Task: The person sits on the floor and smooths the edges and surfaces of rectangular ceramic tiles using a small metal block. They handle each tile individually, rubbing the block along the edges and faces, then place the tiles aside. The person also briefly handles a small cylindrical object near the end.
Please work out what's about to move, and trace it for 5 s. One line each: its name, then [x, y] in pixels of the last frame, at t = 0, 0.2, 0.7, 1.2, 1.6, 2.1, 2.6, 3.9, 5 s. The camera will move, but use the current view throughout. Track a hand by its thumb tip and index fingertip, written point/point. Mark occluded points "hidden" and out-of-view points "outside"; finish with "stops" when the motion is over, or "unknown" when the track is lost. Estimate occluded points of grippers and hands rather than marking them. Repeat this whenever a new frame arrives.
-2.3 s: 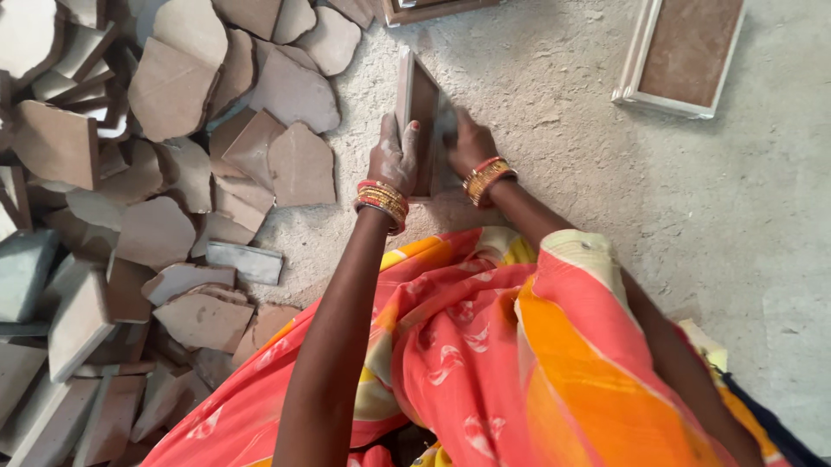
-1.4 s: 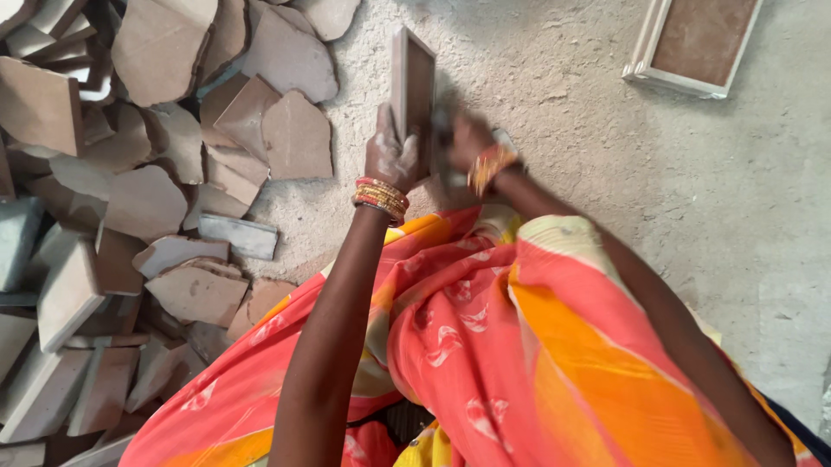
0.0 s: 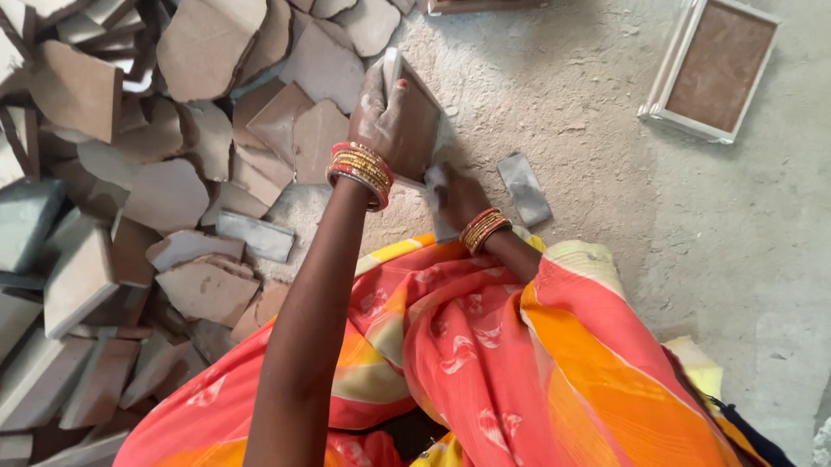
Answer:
brown rectangular tile with pale rim: [413, 117] [420, 110] [414, 111] [417, 110] [412, 112] [415, 114] [416, 115] [416, 148] [412, 120]
grey sanding block: [440, 198] [446, 125] [453, 136] [472, 111] [447, 127] [445, 180] [439, 185] [436, 217] [441, 106]
left hand: [404, 77]/[390, 52] [425, 78]/[395, 54] [411, 77]/[388, 55] [415, 75]/[394, 49] [406, 75]/[383, 52] [407, 75]/[387, 51] [422, 101]/[390, 71] [406, 148]/[390, 135] [413, 112]/[389, 111]
right hand: [431, 176]/[435, 156] [432, 122]/[443, 109] [446, 119]/[461, 99] [461, 105]/[470, 94] [440, 117]/[453, 105] [439, 167]/[441, 133] [429, 173]/[430, 148] [421, 197]/[431, 177] [440, 95]/[447, 79]

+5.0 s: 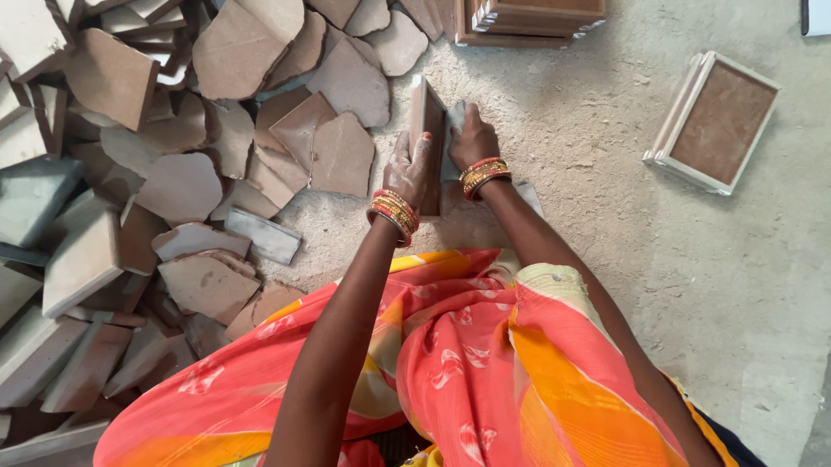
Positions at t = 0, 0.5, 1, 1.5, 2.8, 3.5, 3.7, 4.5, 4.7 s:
brown rectangular tile with pale rim: [426, 140] [433, 136] [426, 132] [424, 133] [402, 132] [412, 130] stops
grey sanding block: [454, 130] [456, 236] [447, 115] [448, 142] [437, 209] [458, 158] [446, 159] [447, 148] [442, 145]
left hand: [428, 132]/[404, 128] [431, 133]/[418, 125] [429, 120]/[412, 110] [425, 128]/[415, 123] [398, 106]/[392, 113] [414, 102]/[386, 77] [406, 107]/[380, 84] [411, 105]/[391, 82] [413, 104]/[392, 80]
right hand: [455, 120]/[463, 105] [446, 218]/[444, 204] [444, 117]/[444, 96] [441, 137]/[450, 109] [430, 195]/[430, 170] [450, 148]/[459, 124] [439, 141]/[453, 128] [439, 138]/[450, 131] [442, 134]/[452, 125]

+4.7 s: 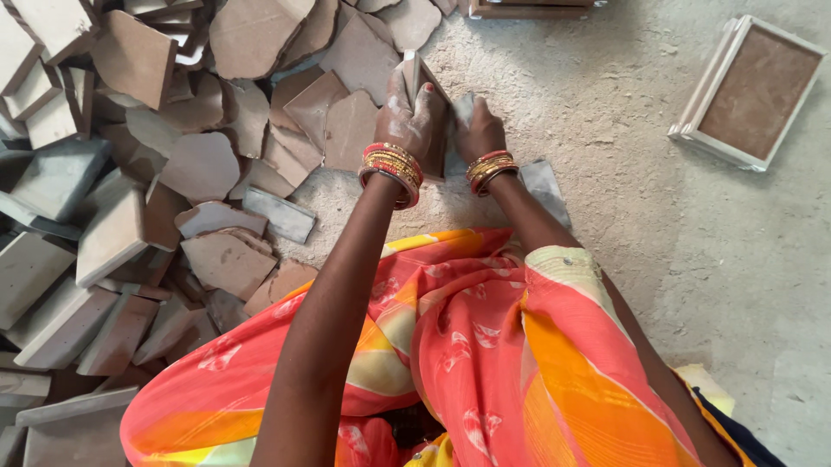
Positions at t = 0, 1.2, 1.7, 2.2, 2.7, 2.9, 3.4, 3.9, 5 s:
brown rectangular tile with pale rim: [426, 112] [457, 127] [478, 150] [454, 155] [448, 165] [435, 162] stops
grey sanding block: [458, 127] [479, 189] [520, 230] [477, 191] [483, 233] [471, 233] [471, 196] [471, 189] [470, 188]
left hand: [427, 84]/[406, 60] [468, 113]/[445, 81] [509, 185]/[495, 135] [474, 199]/[453, 156] [462, 202]/[438, 153] [444, 198]/[421, 153] [435, 198]/[420, 175] [435, 198]/[422, 179] [435, 181]/[403, 149]
right hand: [458, 116]/[468, 107] [457, 171]/[458, 163] [485, 211]/[482, 219] [457, 154]/[453, 165] [461, 224]/[461, 236] [454, 225]/[453, 238] [462, 191]/[456, 198] [456, 183]/[467, 194] [454, 183]/[448, 188]

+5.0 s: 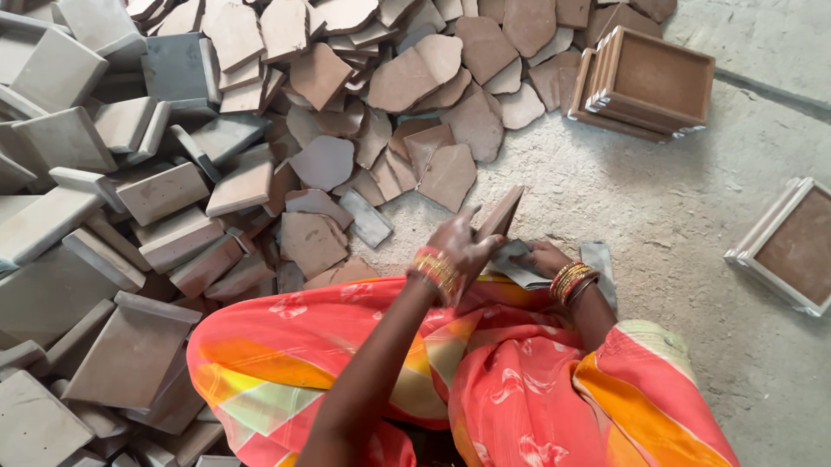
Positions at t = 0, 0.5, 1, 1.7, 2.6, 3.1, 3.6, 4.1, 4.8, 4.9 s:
brown rectangular tile with pale rim: [496, 223] [504, 204] [507, 204] [516, 205] [505, 207] [532, 209] [539, 211] [543, 219] [531, 213] [536, 215]
grey sanding block: [519, 265] [571, 227] [540, 215] [523, 287] [555, 241] [540, 248] [519, 264] [606, 171] [553, 199] [595, 166]
left hand: [497, 241]/[475, 208] [494, 201]/[490, 185] [487, 202]/[475, 188] [495, 210]/[487, 193] [491, 272]/[481, 268] [509, 279]/[501, 269] [515, 280]/[514, 265] [506, 275]/[518, 247] [504, 272]/[500, 264] [508, 268]/[506, 259]
right hand: [506, 256]/[499, 259] [565, 213]/[568, 210] [541, 202]/[556, 186] [516, 282]/[511, 257] [542, 245]/[560, 224] [527, 244]/[520, 225] [523, 269]/[516, 245] [605, 167]/[597, 146] [546, 193]/[543, 172] [586, 163]/[567, 141]

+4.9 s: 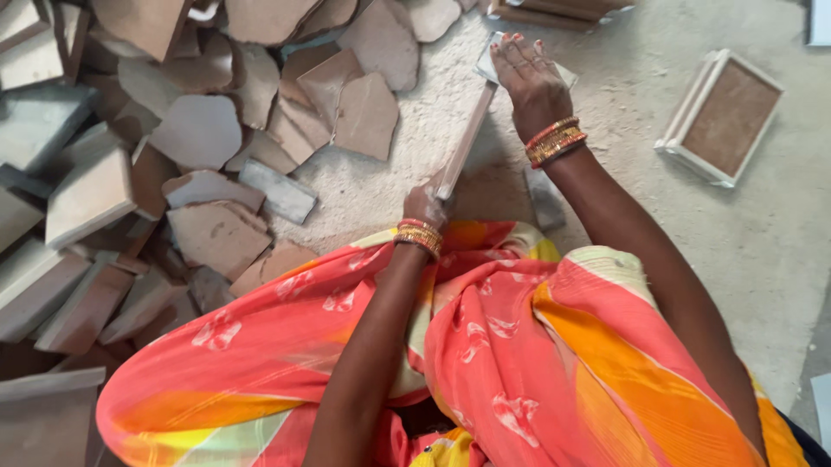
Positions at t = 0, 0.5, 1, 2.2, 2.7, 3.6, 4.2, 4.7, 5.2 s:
brown rectangular tile with pale rim: [469, 136] [466, 147] [485, 133] [471, 154] [464, 151] stops
grey sanding block: [522, 67] [499, 110] [489, 183] [556, 142] [553, 164] [566, 168] [560, 172] [529, 211] [523, 182]
narrow grey metal block: [544, 201] [544, 201] [544, 201] [544, 201] [544, 201] [544, 201] [544, 201] [515, 227] [542, 226]
left hand: [448, 195]/[443, 185] [446, 201]/[446, 188] [468, 195]/[470, 169] [474, 242]/[466, 231] [444, 300]/[440, 292] [470, 310]/[493, 295] [468, 334]/[465, 302] [447, 379]/[446, 370] [472, 248]/[459, 230]
right hand: [512, 66]/[488, 43] [492, 113]/[482, 90] [476, 196]/[467, 162] [549, 165]/[554, 134] [559, 166]/[552, 135] [592, 173]/[581, 162] [546, 183]/[584, 165] [523, 215]/[536, 199] [513, 172]/[526, 170]

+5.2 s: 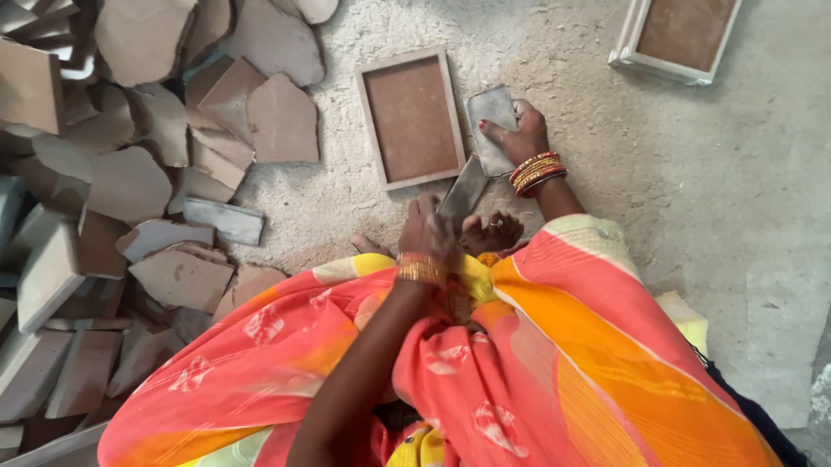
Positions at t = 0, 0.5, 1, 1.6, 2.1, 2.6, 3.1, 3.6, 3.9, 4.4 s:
brown rectangular tile with pale rim: [410, 119] [410, 119] [436, 121] [435, 121] [415, 127] [417, 129] [415, 129] [414, 138] [405, 136] [406, 134]
grey sanding block: [493, 130] [482, 156] [501, 160] [483, 58] [481, 158] [470, 109] [482, 130] [490, 138] [482, 145] [465, 100]
left hand: [454, 214]/[437, 199] [438, 218]/[440, 202] [413, 143]/[388, 113] [418, 157]/[393, 114] [389, 148]/[367, 122] [394, 165]/[368, 129] [395, 167]/[368, 132] [381, 123]/[390, 85] [464, 190]/[410, 120] [461, 175]/[420, 115]
right hand: [480, 123]/[495, 116] [469, 149]/[488, 138] [484, 156]/[510, 146] [456, 59]/[490, 33] [465, 148]/[489, 140] [454, 107]/[480, 88] [467, 127]/[493, 120] [473, 132]/[502, 125] [462, 144]/[496, 130] [445, 102]/[481, 64]

